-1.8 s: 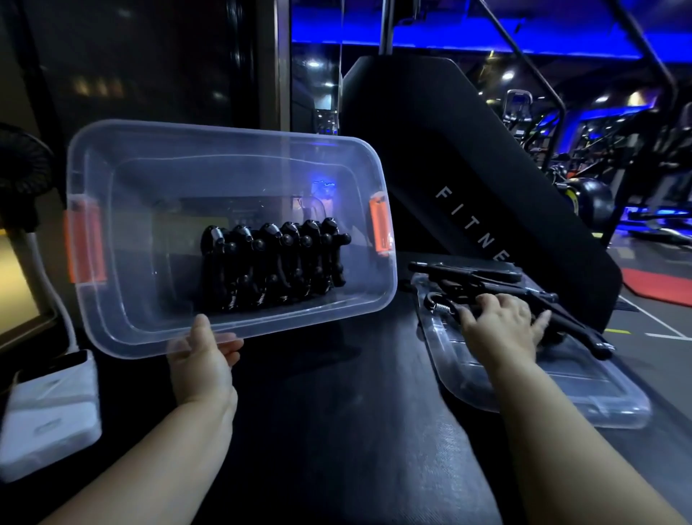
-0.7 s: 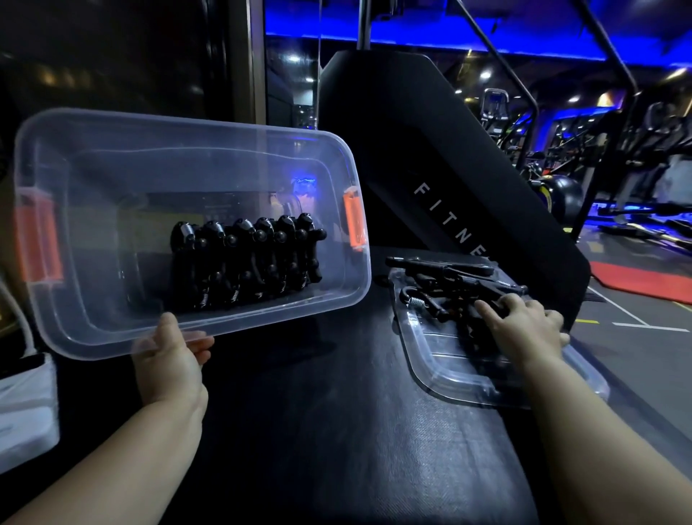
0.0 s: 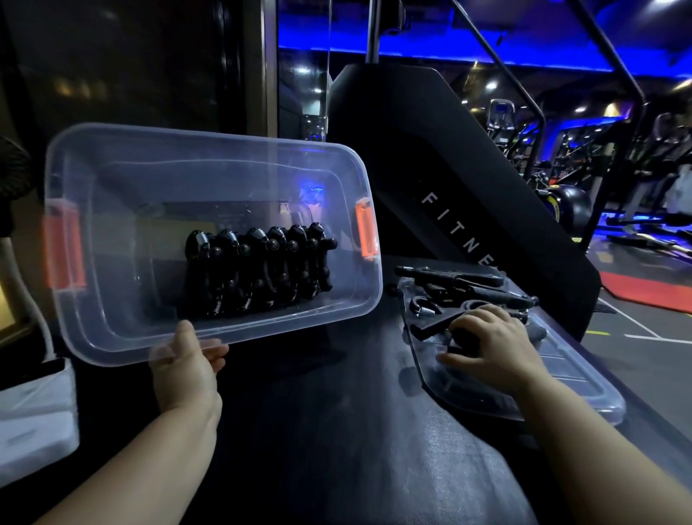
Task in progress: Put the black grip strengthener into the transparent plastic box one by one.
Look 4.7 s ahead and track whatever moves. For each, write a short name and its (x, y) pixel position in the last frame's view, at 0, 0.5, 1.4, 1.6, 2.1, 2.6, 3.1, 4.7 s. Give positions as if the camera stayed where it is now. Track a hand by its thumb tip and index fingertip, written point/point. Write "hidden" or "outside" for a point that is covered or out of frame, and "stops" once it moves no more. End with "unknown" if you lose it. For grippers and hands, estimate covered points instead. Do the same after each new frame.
black grip strengthener: (460, 331) (442, 334) (441, 336) (431, 341) (447, 304) (392, 281) (254, 264) (178, 277)
right hand: (438, 356)/(451, 331) (431, 338)/(446, 311) (421, 387)/(430, 337) (415, 371)/(427, 336) (446, 286)/(452, 309) (385, 311)/(391, 274) (246, 292)/(268, 264) (172, 289)/(194, 269)

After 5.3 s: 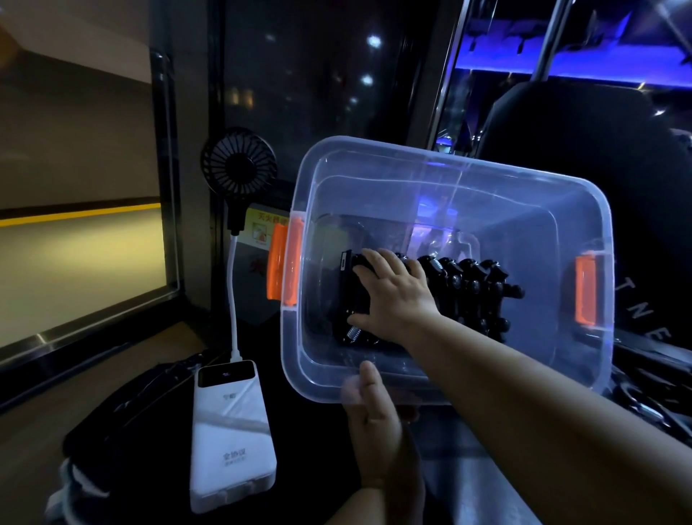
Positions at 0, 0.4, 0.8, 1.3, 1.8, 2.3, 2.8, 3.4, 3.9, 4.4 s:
transparent plastic box with orange latches: hidden hidden hidden (441, 278) (428, 274) (430, 277) (429, 275) (425, 277) (426, 277) (432, 276)

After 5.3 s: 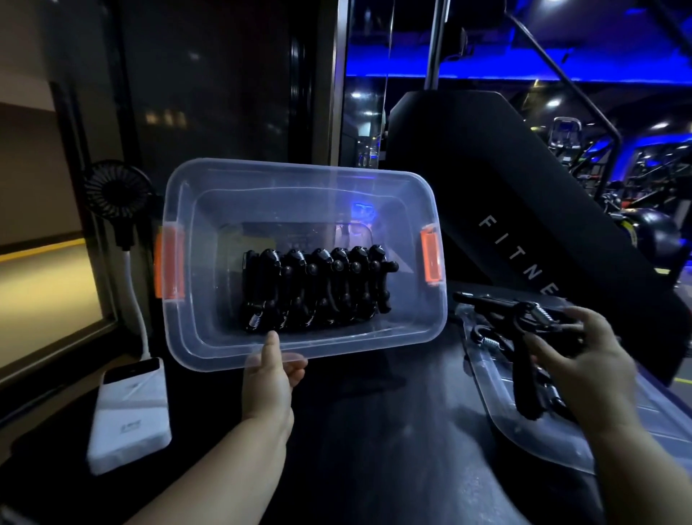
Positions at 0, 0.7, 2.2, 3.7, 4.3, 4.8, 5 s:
black grip strengthener: (541, 355) (540, 354) (242, 287) (233, 286) (239, 288) stops
left hand: (270, 332)/(283, 340) (266, 331)/(280, 337) (231, 341)/(267, 351) (233, 338)/(268, 350) (238, 335)/(260, 344) stops
right hand: (527, 337)/(558, 313) (529, 337)/(539, 320) (250, 282)/(261, 265) (242, 285)/(242, 245) (296, 279)/(313, 247) (420, 305)/(436, 281) (479, 319)/(495, 304)

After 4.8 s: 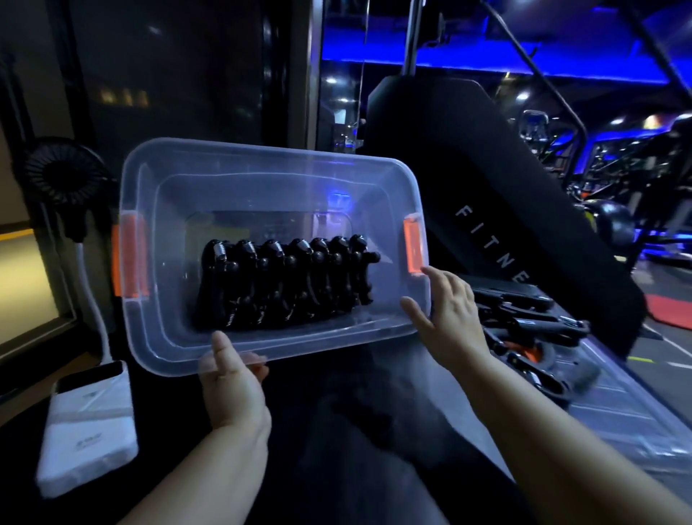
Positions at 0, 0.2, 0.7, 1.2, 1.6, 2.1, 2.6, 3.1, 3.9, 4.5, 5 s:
transparent plastic box with orange latches: (277, 254) (275, 254) (274, 253) (276, 254) (279, 254) (280, 253) (279, 252) (280, 252) (273, 250) (264, 249) (275, 250)
black grip strengthener: (557, 379) (557, 379) (569, 370) (541, 354) (517, 329) (459, 341) (407, 307) (331, 285) (201, 289) (202, 292) (205, 296)
left hand: (213, 334)/(236, 342) (213, 333)/(236, 343) (213, 334)/(240, 341) (212, 334)/(233, 342) (214, 332)/(232, 343) (215, 334)/(234, 346) (214, 334)/(233, 344) (207, 336)/(238, 346) (171, 343)/(232, 349) (149, 347)/(212, 340) (173, 335)/(205, 339)
right hand: (405, 297)/(420, 272) (462, 309)/(477, 294) (499, 355)/(532, 360) (491, 350)/(529, 359) (486, 326)/(503, 336) (438, 326)/(441, 310) (406, 303)/(411, 287) (325, 290)/(315, 264) (199, 314)/(189, 263) (201, 301)/(201, 264) (205, 289)/(222, 260)

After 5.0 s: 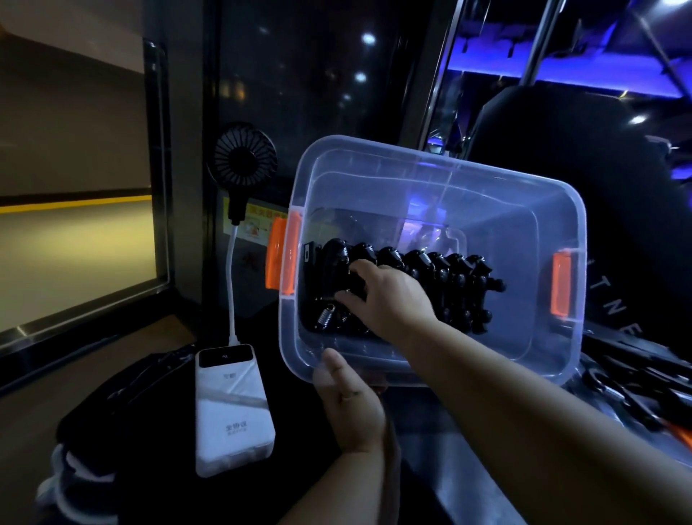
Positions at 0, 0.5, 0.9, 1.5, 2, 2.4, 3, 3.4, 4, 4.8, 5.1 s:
transparent plastic box with orange latches: (428, 264) (428, 269) (420, 274) (439, 286) (444, 289) (441, 285) (439, 283) (439, 282) (437, 282) stops
black grip strengthener: (638, 390) (638, 390) (638, 390) (638, 390) (638, 390) (645, 394) (646, 416) (633, 413) (673, 322) (513, 318) (507, 319)
left hand: (322, 337)/(333, 342) (369, 345)/(377, 358) (389, 351)/(391, 358) (453, 374)/(463, 392) (506, 385)/(517, 410) (501, 383)/(513, 408) (501, 383)/(513, 408) (501, 383)/(515, 409) (490, 379)/(512, 410) (465, 376)/(484, 399) (470, 377)/(486, 402)
right hand: (337, 289)/(352, 262) (526, 324)/(559, 296) (547, 340)/(560, 344) (586, 358)/(604, 372) (652, 356)/(631, 377) (614, 400)/(620, 383) (596, 427)/(631, 419) (645, 424)/(641, 420) outside (508, 299)/(524, 280) (504, 313)/(522, 287)

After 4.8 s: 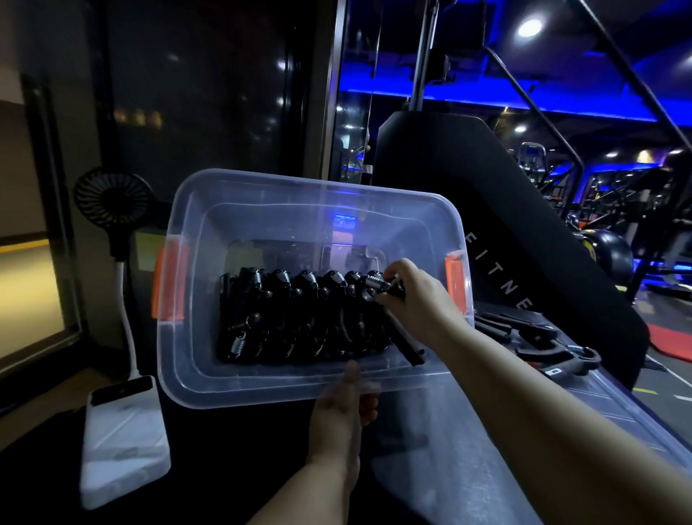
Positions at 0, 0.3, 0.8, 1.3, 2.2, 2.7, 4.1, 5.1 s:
black grip strengthener: (394, 308) (391, 310) (386, 297) (354, 260) (348, 266) (357, 267) (376, 270) (376, 270)
left hand: (349, 364)/(369, 381) (352, 364)/(369, 383) (339, 363)/(372, 383) (344, 364)/(377, 389) (341, 359)/(362, 370) (342, 358)/(357, 365) (344, 361)/(371, 383) (344, 360)/(371, 383)
right hand: (376, 293)/(388, 276) (378, 305)/(391, 282) (378, 290)/(381, 274) (354, 258)/(352, 246) (344, 268)/(347, 257) (363, 271)/(365, 255) (519, 365)/(530, 375) (515, 374)/(549, 378)

